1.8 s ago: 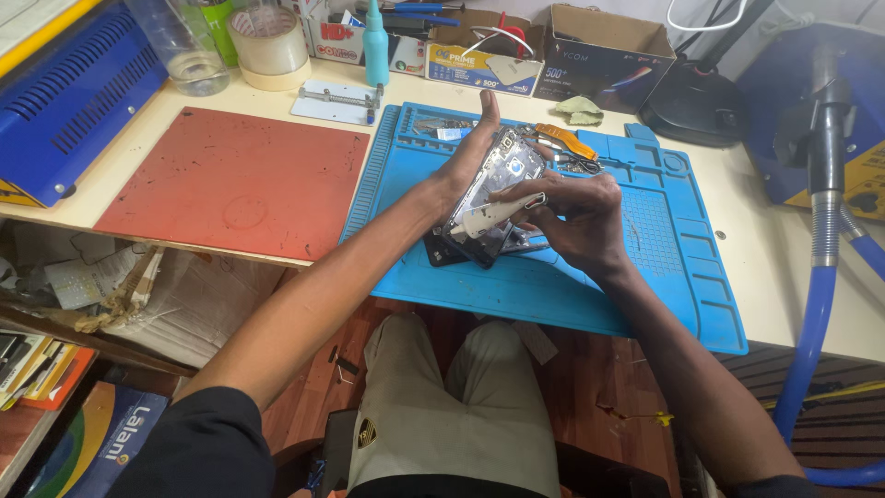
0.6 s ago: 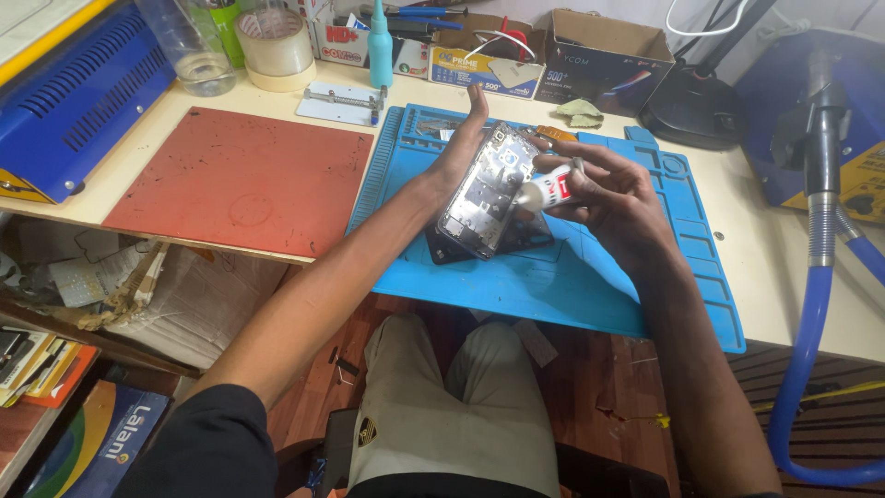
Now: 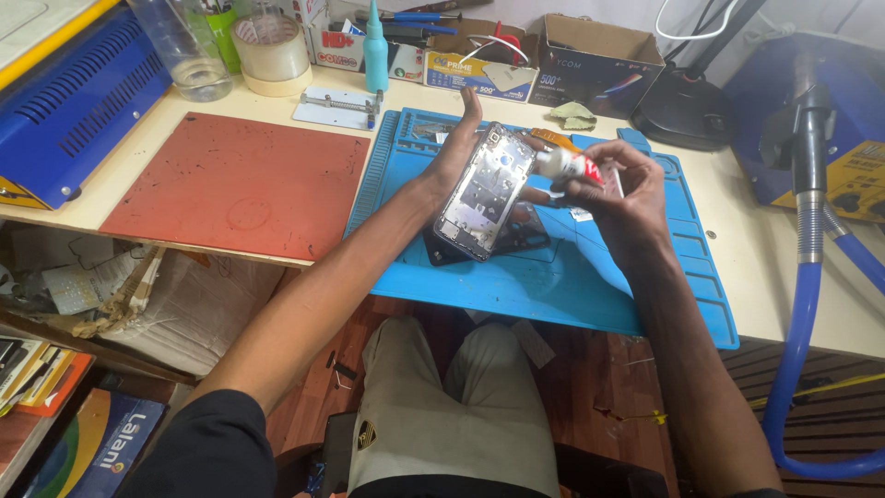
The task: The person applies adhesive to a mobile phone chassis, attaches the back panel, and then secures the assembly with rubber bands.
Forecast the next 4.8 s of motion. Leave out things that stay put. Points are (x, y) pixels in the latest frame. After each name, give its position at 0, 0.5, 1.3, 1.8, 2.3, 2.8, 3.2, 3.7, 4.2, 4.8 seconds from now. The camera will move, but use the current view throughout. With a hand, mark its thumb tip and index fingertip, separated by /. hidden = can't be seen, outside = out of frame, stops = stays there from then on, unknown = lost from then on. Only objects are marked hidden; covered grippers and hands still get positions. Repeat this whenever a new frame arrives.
red and white adhesive tube: (575, 169) (594, 182) (603, 187) stops
left hand: (463, 89)/(540, 150) (473, 93)/(548, 141) (426, 76)/(534, 108) (427, 81)/(517, 108) (424, 80)/(516, 113) (436, 76)/(525, 113) (435, 78)/(525, 115) (436, 79)/(528, 114) stops
right hand: (564, 186)/(578, 161) (575, 187)/(595, 167) (566, 165)/(569, 141) (461, 216)/(457, 155) (465, 209)/(460, 164) (564, 154)/(511, 147) (616, 129)/(548, 131) (529, 176)/(514, 165) (556, 158)/(547, 159) (555, 157)/(569, 168)

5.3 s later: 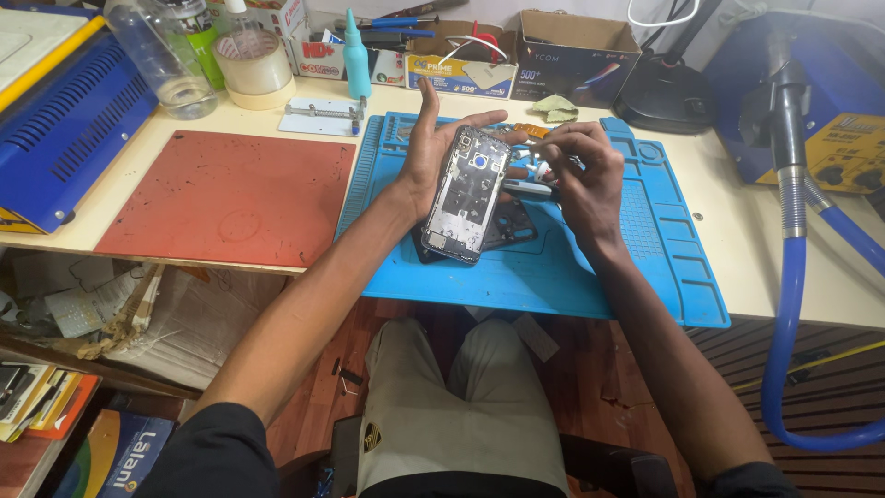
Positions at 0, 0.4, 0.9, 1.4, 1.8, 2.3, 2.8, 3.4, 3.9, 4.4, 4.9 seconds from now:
mobile phone chassis: (466, 195) (467, 193) (466, 194) (466, 194) (468, 194) (472, 197) (454, 151) (440, 141) (458, 152) (469, 159) (468, 159)
blue phone back panel with black inside: (480, 231) (480, 231) (480, 231) (480, 231) (480, 231) (480, 231) (480, 231) (467, 229) (503, 192) (559, 159) (576, 170)
left hand: (419, 84)/(510, 111) (420, 83)/(510, 112) (420, 83)/(509, 111) (420, 83)/(510, 111) (421, 84)/(510, 114) (464, 115)/(526, 128) (419, 80)/(479, 90) (394, 90)/(456, 87) (437, 91)/(497, 103) (451, 95)/(508, 114) (448, 97)/(508, 112)
right hand: (544, 150)/(537, 147) (529, 160)/(537, 151) (546, 148)/(546, 147) (552, 137)/(547, 133) (556, 146)/(551, 148) (575, 137)/(567, 145) (555, 148)/(562, 160) (517, 267)/(488, 192) (539, 225)/(530, 156) (598, 149)/(607, 75) (608, 113)/(552, 122)

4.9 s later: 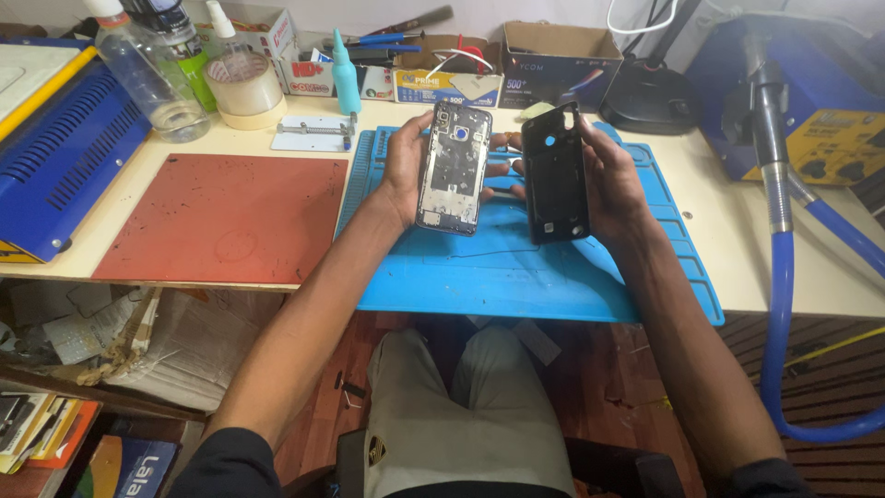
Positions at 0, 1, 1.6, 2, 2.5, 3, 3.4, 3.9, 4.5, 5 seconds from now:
mobile phone chassis: (455, 169) (454, 170) (467, 184) (468, 183) (467, 183) (467, 183) (465, 179) (478, 185) stops
blue phone back panel with black inside: (556, 174) (555, 163) (558, 153) (559, 153) (564, 156) (561, 158) (550, 151) (498, 162) (473, 178) (472, 179)
left hand: (432, 110)/(491, 121) (430, 113)/(491, 127) (444, 126)/(494, 117) (442, 126)/(493, 115) (441, 126)/(492, 116) (440, 127)/(494, 114) (437, 125)/(485, 108) (425, 118)/(479, 110) (414, 115)/(471, 98) (414, 116)/(472, 100)
right hand: (587, 118)/(535, 129) (583, 118)/(521, 138) (592, 124)/(535, 135) (595, 121)/(538, 135) (602, 136)/(541, 144) (594, 138)/(537, 147) (580, 140)/(534, 138) (491, 170)/(508, 138) (456, 196)/(479, 149) (453, 198)/(479, 150)

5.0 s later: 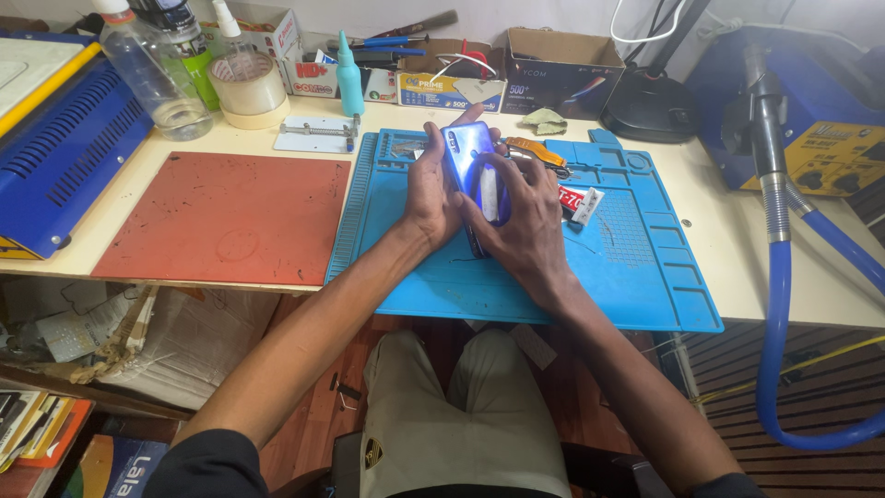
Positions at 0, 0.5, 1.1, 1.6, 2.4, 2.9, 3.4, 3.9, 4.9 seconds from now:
mobile phone chassis: (477, 191) (475, 191) (484, 197) (484, 201) (495, 196) (495, 195) (495, 197) (490, 201) (492, 187)
blue phone back panel with black inside: (480, 185) (478, 186) (487, 196) (486, 200) (496, 195) (495, 194) (495, 196) (491, 199) (492, 185)
left hand: (421, 122)/(478, 106) (420, 118)/(482, 107) (452, 125)/(499, 129) (488, 139)/(490, 137) (499, 169)/(506, 172) (497, 164)/(503, 169) (487, 172)/(493, 182) (483, 174)/(483, 189) (481, 174)/(487, 168)
right hand: (459, 204)/(486, 157) (458, 207)/(483, 154) (507, 145)/(508, 134) (504, 142)/(507, 148) (526, 143)/(519, 140) (517, 168)/(509, 165) (516, 172)/(510, 159) (508, 197)/(503, 188) (515, 207)/(512, 202)

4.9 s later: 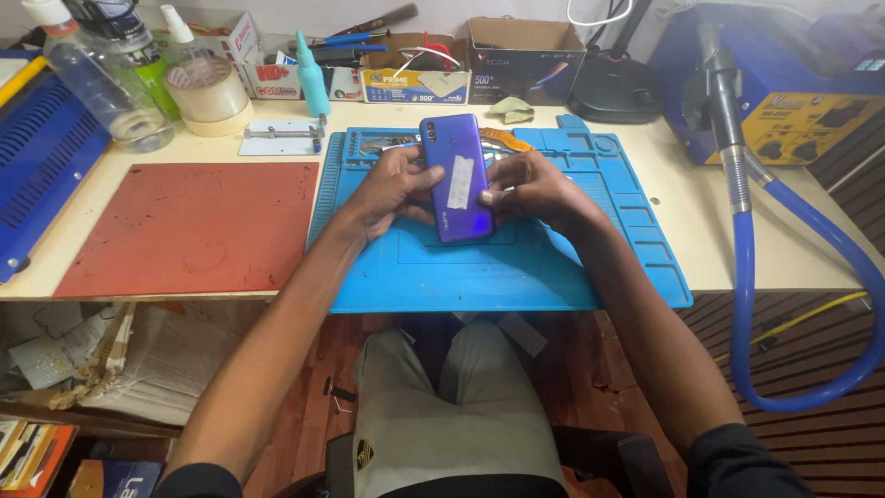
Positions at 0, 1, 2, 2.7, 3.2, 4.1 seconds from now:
mobile phone chassis: (458, 180) (426, 218) (408, 230) (407, 229) (404, 223) (386, 199)
blue phone back panel with black inside: (458, 178) (426, 216) (408, 229) (407, 228) (404, 221) (386, 198)
left hand: (445, 167)/(452, 161) (434, 139)/(493, 193) (445, 206)/(466, 204) (445, 215)/(471, 219) (435, 205)/(469, 192) (405, 157)/(441, 142)
right hand: (482, 199)/(479, 194) (491, 201)/(476, 180) (525, 194)/(515, 175) (452, 141)/(440, 119) (510, 225)/(498, 215) (517, 137)/(512, 115)

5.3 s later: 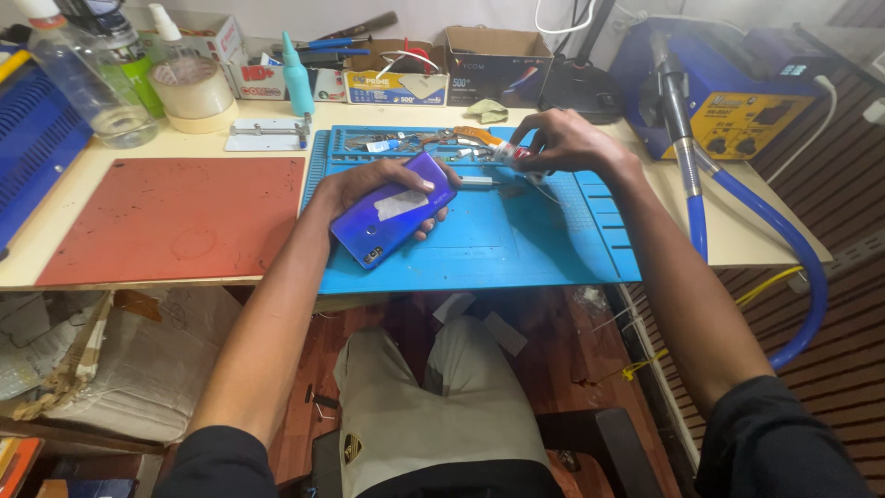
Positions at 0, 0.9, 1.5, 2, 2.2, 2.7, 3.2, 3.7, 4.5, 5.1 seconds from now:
mobile phone chassis: (393, 212) (332, 136) (352, 127) (377, 176) (389, 197) stops
blue phone back panel with black inside: (393, 210) (331, 134) (351, 125) (377, 175) (389, 196) stops
red and white adhesive tube: (523, 159) (337, 22) (433, 44) (427, 169) (438, 192) (442, 171) stops
left hand: (429, 190)/(455, 185) (369, 117)/(393, 124) (369, 79)/(390, 86) (404, 134)/(434, 144) (422, 162)/(450, 174) (414, 157)/(438, 164) (413, 155)/(435, 160) (414, 160)/(436, 160) (412, 157)/(433, 164) (413, 157)/(433, 166)
right hand: (516, 167)/(514, 142) (345, 26)/(332, 4) (441, 55)/(442, 35) (493, 132)/(475, 123) (483, 150)/(466, 142) (469, 150)/(462, 144) (464, 148)/(460, 137) (478, 150)/(470, 147) stops

